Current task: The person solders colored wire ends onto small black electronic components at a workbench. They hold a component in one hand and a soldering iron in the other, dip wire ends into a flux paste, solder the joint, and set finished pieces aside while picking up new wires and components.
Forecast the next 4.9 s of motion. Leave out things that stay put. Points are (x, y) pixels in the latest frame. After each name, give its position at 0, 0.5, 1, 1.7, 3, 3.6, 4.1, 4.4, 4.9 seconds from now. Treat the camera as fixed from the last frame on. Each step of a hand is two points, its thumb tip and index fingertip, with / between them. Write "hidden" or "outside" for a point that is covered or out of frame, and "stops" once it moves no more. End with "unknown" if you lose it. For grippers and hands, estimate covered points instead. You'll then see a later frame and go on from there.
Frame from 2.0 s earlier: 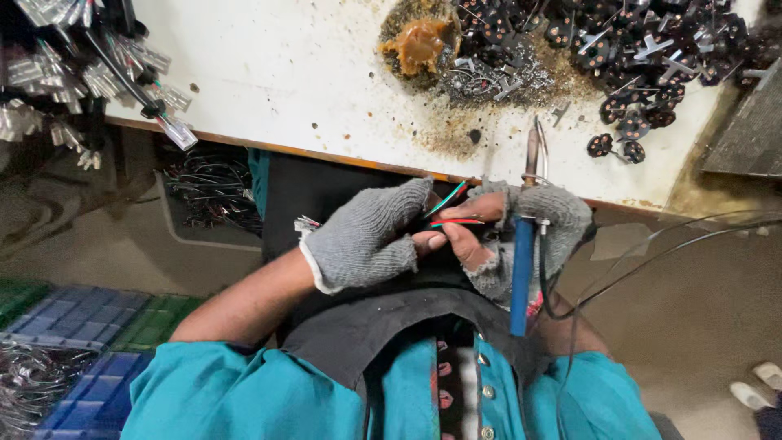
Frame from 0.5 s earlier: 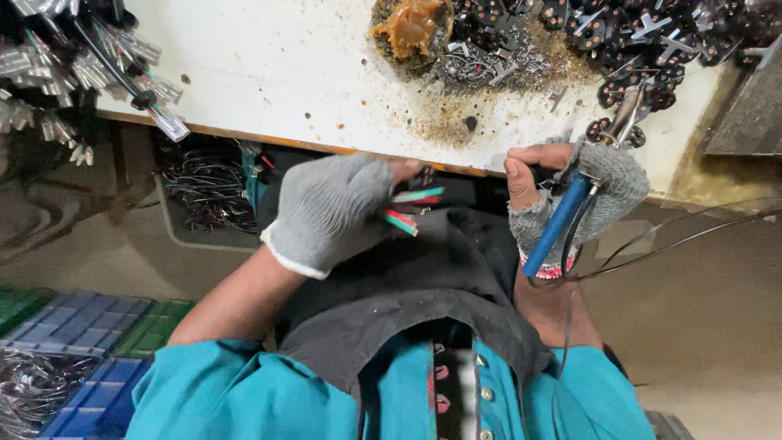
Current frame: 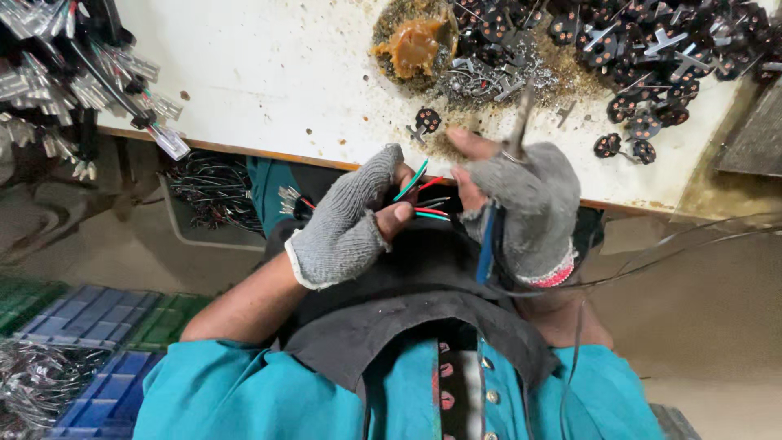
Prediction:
blue-handled soldering iron: (503, 193) (492, 180) (540, 207) (535, 214) (523, 215) (524, 207) (520, 203) (559, 198) (511, 173)
cable bundle with colored wire ends: (409, 202) (406, 192) (412, 192) (419, 199) (410, 203) (406, 201) (410, 211) (323, 126) (325, 68)
small round black component: (426, 121) (439, 139) (451, 144) stops
left hand: (412, 208)/(406, 197) (414, 207)/(399, 193) (422, 206)/(415, 196) (431, 215)/(418, 201) (423, 222)/(409, 198) (421, 222)/(405, 197) (420, 233)/(414, 205) (372, 134)/(349, 135) (366, 79)/(343, 77)
right hand: (464, 171)/(470, 167) (447, 160)/(458, 157) (453, 194)/(470, 178) (450, 210)/(470, 190) (452, 214)/(471, 205) (446, 213)/(457, 203) (449, 213)/(477, 187) (475, 172)/(486, 169) (461, 154)/(474, 139)

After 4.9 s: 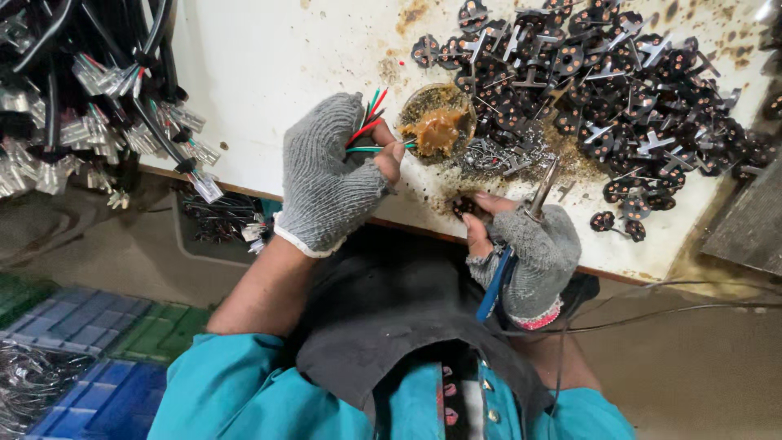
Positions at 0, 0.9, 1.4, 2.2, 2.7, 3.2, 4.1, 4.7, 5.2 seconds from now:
blue-handled soldering iron: (517, 241) (523, 262) (509, 286) (503, 294) (503, 293) (501, 293) (507, 297) (493, 300) (498, 298)
cable bundle with colored wire ends: (358, 139) (404, 220) (430, 216) (439, 217) (436, 216) (440, 218) stops
left hand: (394, 151)/(373, 147) (423, 240)/(416, 223) (438, 237)/(428, 214) (440, 242)/(428, 219) (443, 240)/(427, 217) (441, 240)/(430, 214) stops
right hand: (472, 218)/(485, 208) (464, 270)/(486, 232) (481, 291)/(493, 262) (479, 279)/(482, 260) (477, 279)/(482, 262) (472, 274)/(480, 260) (477, 284)/(484, 265) (468, 282)/(472, 272) (470, 288)/(479, 276)

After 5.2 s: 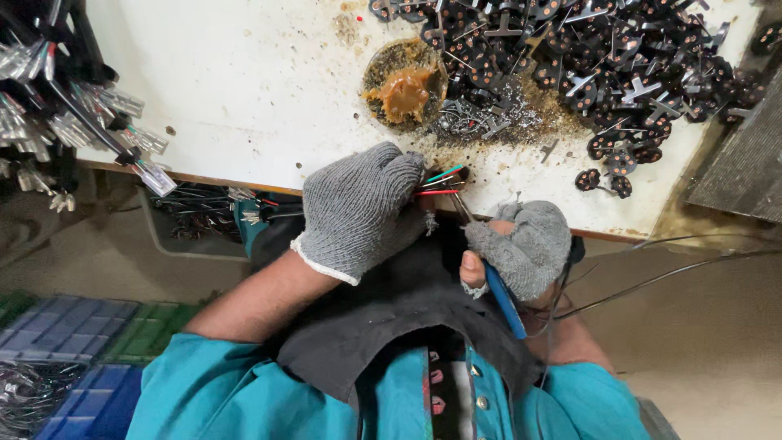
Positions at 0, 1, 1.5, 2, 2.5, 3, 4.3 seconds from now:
blue-handled soldering iron: (487, 264) (496, 256) (522, 205) (508, 202) (543, 215) (539, 220) (538, 226)
cable bundle with colored wire ends: (425, 187) (426, 186) (428, 187) (420, 199) (432, 206) (426, 207) (314, 116)
small round black component: (445, 180) (445, 180) (444, 181) (450, 195) (444, 181) (442, 163) (323, 55)
left hand: (422, 208)/(414, 177) (420, 208)/(411, 180) (422, 208)/(411, 181) (424, 218)/(422, 185) (436, 224)/(430, 198) (436, 223)/(433, 208) (359, 118)/(332, 118)
right hand: (459, 256)/(467, 243) (463, 239)/(480, 221) (466, 200)/(494, 183) (453, 199)/(492, 175) (471, 225)/(525, 200) (460, 227)/(471, 215) (470, 195)/(476, 186)

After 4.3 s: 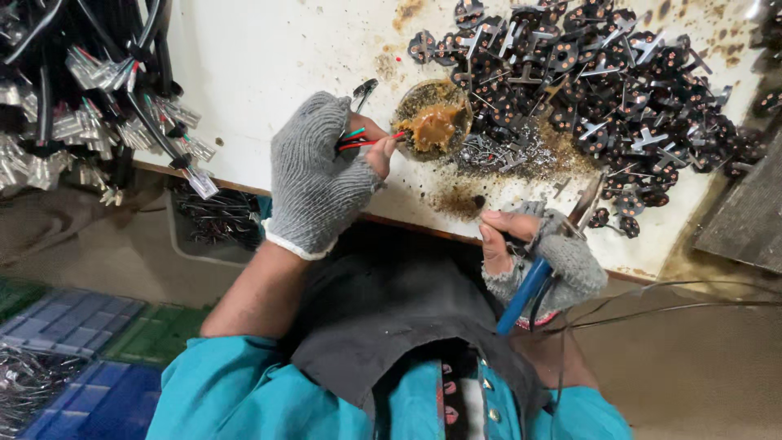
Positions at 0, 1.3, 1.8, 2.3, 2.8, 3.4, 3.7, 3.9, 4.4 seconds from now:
blue-handled soldering iron: (550, 257) (523, 265) (538, 280) (511, 246) (496, 236) (495, 236) (494, 235) (495, 237) (493, 290)
cable bundle with colored wire ends: (351, 141) (375, 237) (423, 254) (416, 223) (421, 218) (423, 215) stops
small round black component: (365, 89) (409, 197) (463, 236) (443, 211) stops
left hand: (391, 145)/(367, 144) (399, 253)/(385, 245) (447, 280)/(437, 275) (430, 245)/(421, 222) (425, 239)/(424, 205) (428, 236)/(424, 205) (426, 236)/(428, 206) (430, 230)/(427, 207) (436, 230)/(428, 206)
right hand: (487, 223)/(494, 215) (463, 232)/(478, 220) (462, 250)/(478, 236) (461, 233)/(463, 206) (454, 234)/(460, 210) (454, 234)/(460, 216) (455, 234)/(459, 215) (457, 233)/(459, 211) (462, 277)/(469, 260)

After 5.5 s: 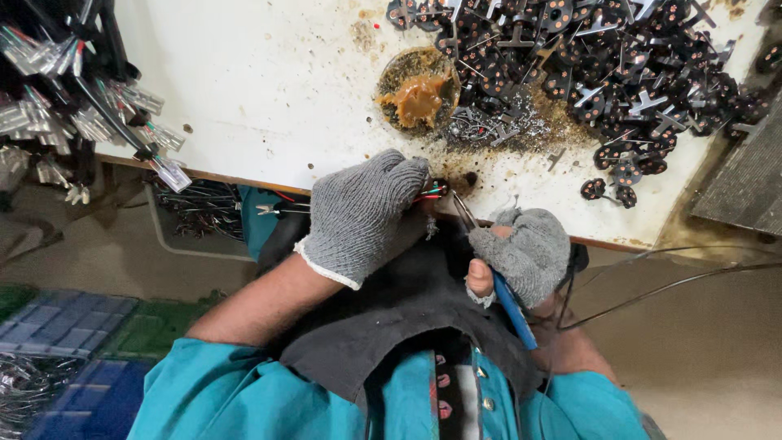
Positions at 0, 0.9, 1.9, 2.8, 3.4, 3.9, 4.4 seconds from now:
blue-handled soldering iron: (494, 269) (484, 273) (659, 265) (581, 229) (519, 212) (499, 231) (541, 221)
small round black component: (593, 188) (593, 188) (593, 188) (516, 188) (479, 181) (484, 177) (474, 178)
left hand: (423, 212)/(418, 183) (434, 209)/(417, 186) (434, 199)/(418, 189) (428, 206)/(421, 181) (431, 202)/(418, 187) (435, 196)/(415, 188) (435, 191)/(414, 186)
right hand: (466, 254)/(467, 235) (459, 258)/(459, 239) (606, 225)/(667, 226) (498, 202)/(542, 203) (478, 190)/(484, 179) (482, 219)/(473, 197) (462, 206)/(484, 175)

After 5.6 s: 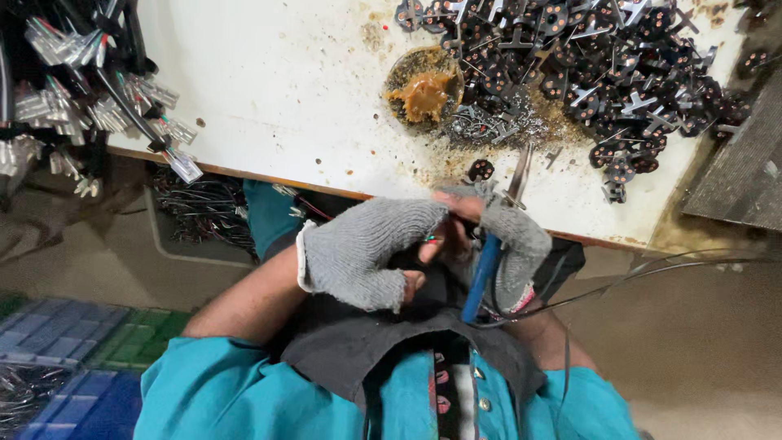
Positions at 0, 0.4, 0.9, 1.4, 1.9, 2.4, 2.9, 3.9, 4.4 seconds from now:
blue-handled soldering iron: (497, 235) (521, 248) (547, 263) (545, 307) (547, 249) (534, 249) (539, 240) (519, 206) (510, 213)
cable bundle with colored wire ends: (425, 237) (433, 229) (434, 243) (439, 261) (427, 233) (422, 224) (420, 226) (359, 114) (349, 157)
small round black component: hidden hidden hidden hidden (426, 181) (423, 174) (418, 172) (344, 53) (331, 71)
small round black component: (480, 170) (480, 170) (480, 170) (480, 170) (480, 170) (480, 170) (480, 170) (474, 171) (459, 183)
left hand: (417, 283)/(422, 247) (416, 281)/(456, 169) (413, 262)/(462, 189) (435, 257)/(444, 256) (437, 248)/(429, 234) (439, 243)/(426, 226) (428, 242)/(428, 222) (382, 119)/(366, 114) (382, 144)/(365, 146)
right hand: (463, 218)/(450, 199) (445, 242)/(466, 225) (461, 249)/(469, 241) (465, 271)/(492, 295) (463, 236)/(473, 222) (454, 238)/(451, 222) (460, 233)/(476, 219) (477, 188)/(482, 158) (453, 199)/(481, 183)

